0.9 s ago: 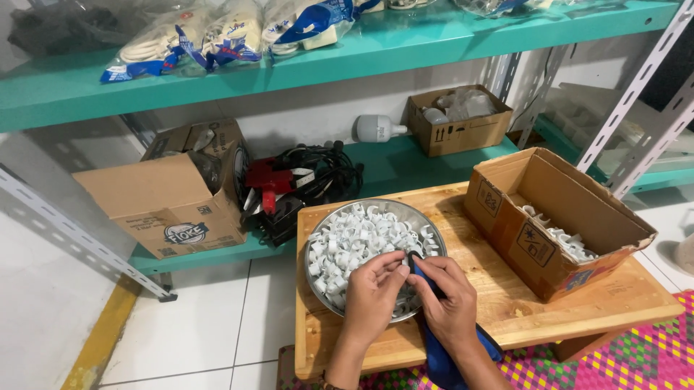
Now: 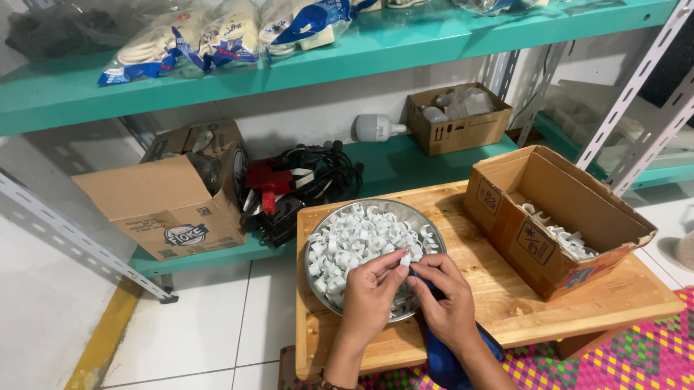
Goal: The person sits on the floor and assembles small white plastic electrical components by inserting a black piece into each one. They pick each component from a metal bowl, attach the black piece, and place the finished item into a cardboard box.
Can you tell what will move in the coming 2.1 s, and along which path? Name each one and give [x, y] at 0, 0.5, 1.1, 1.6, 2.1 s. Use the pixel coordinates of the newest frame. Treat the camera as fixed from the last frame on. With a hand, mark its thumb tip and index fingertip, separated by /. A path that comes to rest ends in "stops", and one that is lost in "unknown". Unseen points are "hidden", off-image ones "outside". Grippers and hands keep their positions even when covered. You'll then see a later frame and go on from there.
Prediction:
white plastic clip: [406, 260] [403, 259] [411, 266] [409, 259] [520, 245]
dark blue cloth: [445, 342] [445, 341] [446, 342] [451, 339] [503, 331]
left hand: [407, 267]/[405, 248] [400, 262]/[407, 254] [407, 267]/[413, 253] [404, 264]/[402, 251] [520, 249]/[524, 238]
right hand: [411, 278]/[407, 267] [410, 279]/[411, 272] [418, 274]/[415, 265] [435, 266]/[430, 267] [543, 261]/[546, 254]

